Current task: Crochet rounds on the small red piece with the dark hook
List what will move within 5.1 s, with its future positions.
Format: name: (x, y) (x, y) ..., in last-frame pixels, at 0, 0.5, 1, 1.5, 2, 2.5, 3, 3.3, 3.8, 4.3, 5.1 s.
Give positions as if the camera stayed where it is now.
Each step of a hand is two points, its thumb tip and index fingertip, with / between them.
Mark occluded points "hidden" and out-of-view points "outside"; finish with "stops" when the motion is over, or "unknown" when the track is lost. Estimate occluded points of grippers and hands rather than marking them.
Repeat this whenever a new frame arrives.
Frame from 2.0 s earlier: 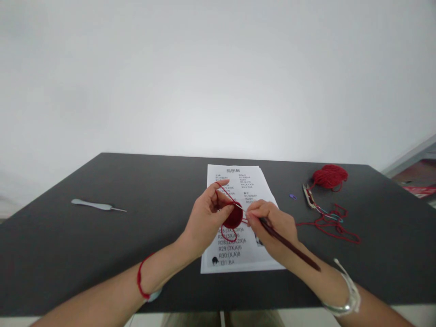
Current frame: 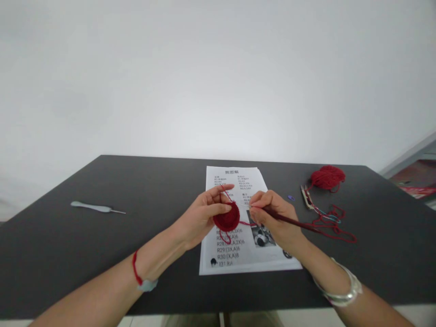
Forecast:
small round red crochet piece: (227, 216) (221, 224) (233, 218) (231, 219) (230, 219) (232, 224) (228, 214) (227, 212) (234, 224) (228, 216) (221, 222)
dark wooden-handled crochet hook: (281, 218) (283, 214) (273, 206) (275, 212) (277, 225) (265, 238) (265, 240) (275, 215) (259, 246) (278, 220) (280, 213)
left hand: (234, 208)/(235, 188) (232, 217)/(241, 200) (239, 210)/(236, 192) (237, 208)/(234, 192) (235, 207)/(232, 191) (239, 211)/(236, 194) (231, 205)/(229, 186) (226, 206)/(228, 206) (243, 213)/(240, 191) (235, 208)/(235, 188) (229, 215)/(237, 198)
right hand: (248, 210)/(256, 212) (257, 216)/(265, 216) (248, 204)/(251, 205) (247, 213)/(252, 210) (245, 214)/(246, 217) (241, 216)/(237, 221) (240, 218)/(236, 223) (245, 209)/(247, 212) (240, 218)/(236, 224) (247, 212)/(249, 214) (251, 218)/(252, 215)

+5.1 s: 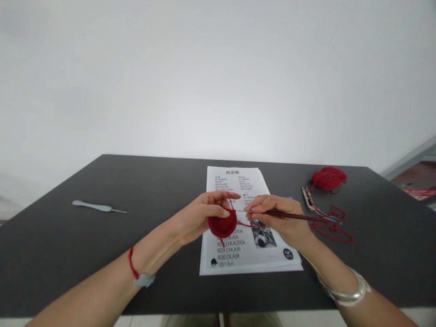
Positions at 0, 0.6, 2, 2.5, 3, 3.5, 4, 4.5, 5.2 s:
small round red crochet piece: (223, 223) (232, 217) (234, 219) (232, 221) (233, 220) (232, 222) (232, 224) (232, 216) (233, 224)
dark wooden-handled crochet hook: (283, 214) (273, 204) (274, 208) (276, 211) (279, 223) (260, 248) (255, 248) (273, 203) (255, 247)
left hand: (231, 216)/(239, 198) (239, 209)/(237, 196) (239, 211)/(236, 192) (237, 211)/(234, 192) (237, 209)/(233, 192) (238, 209)/(233, 193) (239, 210)/(236, 193) (235, 208)/(237, 201) (242, 209)/(238, 190)
right hand: (253, 219)/(255, 216) (251, 204)/(255, 204) (248, 206)/(251, 206) (249, 209)/(253, 211) (247, 212)/(248, 218) (240, 222)/(234, 228) (240, 220)/(234, 227) (250, 204)/(255, 210) (242, 220)/(234, 223)

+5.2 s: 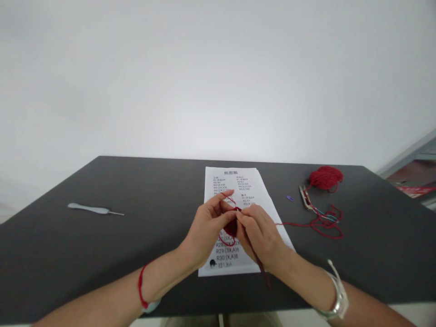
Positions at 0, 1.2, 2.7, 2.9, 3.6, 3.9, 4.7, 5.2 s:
small round red crochet piece: (232, 226) (220, 221) (230, 219) (230, 218) (230, 216) (227, 214) (230, 216) (233, 224)
dark wooden-handled crochet hook: (253, 249) (280, 221) (280, 222) (276, 234) (257, 248) (275, 229) (268, 216) (271, 239)
left hand: (241, 211)/(236, 192) (236, 216)/(236, 194) (237, 209)/(232, 193) (236, 209)/(232, 194) (234, 208)/(232, 191) (227, 209)/(231, 211) (234, 211)/(234, 204) (240, 213)/(237, 192)
right hand: (240, 222)/(233, 225) (251, 219)/(255, 221) (248, 213)/(255, 216) (247, 216)/(249, 222) (241, 224)/(238, 235) (248, 215)/(250, 222) (245, 212)/(250, 214) (243, 220)/(243, 222)

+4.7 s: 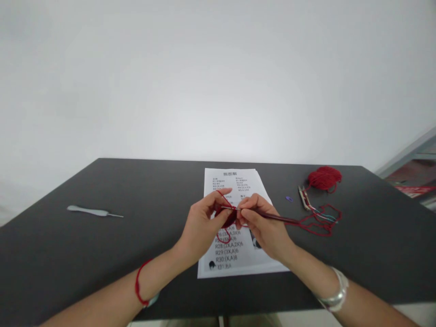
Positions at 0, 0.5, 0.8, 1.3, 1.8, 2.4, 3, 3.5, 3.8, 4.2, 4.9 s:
small round red crochet piece: (228, 216) (230, 223) (223, 218) (217, 226) (228, 216) (228, 218) (231, 227) (227, 214) (225, 215) (231, 219) (225, 217)
dark wooden-handled crochet hook: (265, 215) (268, 238) (278, 219) (278, 217) (265, 207) (277, 220) (258, 243) (264, 246) (270, 237) (268, 213) (274, 215)
left hand: (232, 211)/(232, 204) (237, 212)/(235, 192) (233, 211)/(233, 191) (227, 222)/(237, 204) (235, 210)/(233, 196) (234, 211)/(232, 193) (238, 217)/(237, 200) (227, 209)/(230, 205) (224, 210)/(227, 213) (232, 210)/(233, 200) (233, 210)/(232, 190)
right hand: (242, 212)/(247, 213) (241, 219)/(241, 222) (249, 213)/(253, 213) (253, 221)/(258, 219) (248, 202)/(252, 206) (246, 211)/(253, 215) (237, 224)/(235, 232) (243, 221)/(242, 231) (245, 220)/(246, 230) (245, 211)/(250, 214) (246, 211)/(251, 212)

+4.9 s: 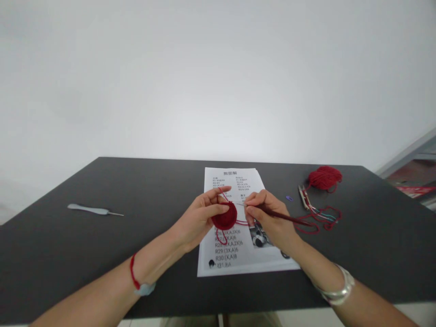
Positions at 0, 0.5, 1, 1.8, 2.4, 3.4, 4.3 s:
small round red crochet piece: (225, 215) (220, 220) (219, 221) (219, 221) (230, 217) (229, 215) (228, 214)
dark wooden-handled crochet hook: (274, 213) (279, 213) (276, 210) (273, 209) (269, 206) (266, 241) (254, 248)
left hand: (233, 209)/(232, 189) (230, 214)/(236, 196) (229, 217)/(237, 200) (229, 218)/(237, 204) (237, 210)/(235, 194) (233, 205)/(229, 193) (231, 208)/(230, 190)
right hand: (246, 210)/(251, 211) (250, 214)/(256, 214) (253, 213)/(258, 212) (253, 213)/(259, 212) (251, 203)/(255, 206) (243, 218)/(241, 225) (238, 224)/(234, 236)

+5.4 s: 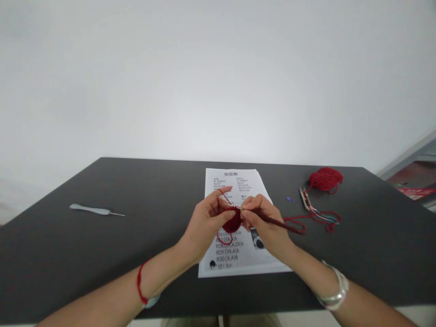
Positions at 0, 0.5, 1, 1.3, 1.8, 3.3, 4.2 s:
small round red crochet piece: (232, 220) (226, 218) (222, 222) (221, 226) (231, 218) (231, 226) (224, 213)
dark wooden-handled crochet hook: (269, 220) (273, 217) (281, 217) (280, 212) (271, 207) (252, 250) (262, 252)
left hand: (237, 212)/(233, 190) (232, 210)/(233, 191) (231, 215)/(236, 196) (232, 219)/(239, 202) (236, 212)/(234, 196) (239, 213)/(235, 199) (225, 207)/(230, 208)
right hand: (241, 212)/(246, 215) (246, 213)/(250, 213) (251, 217)/(257, 217) (255, 217)/(261, 215) (250, 205)/(255, 207) (238, 222)/(234, 233) (244, 226)/(243, 239)

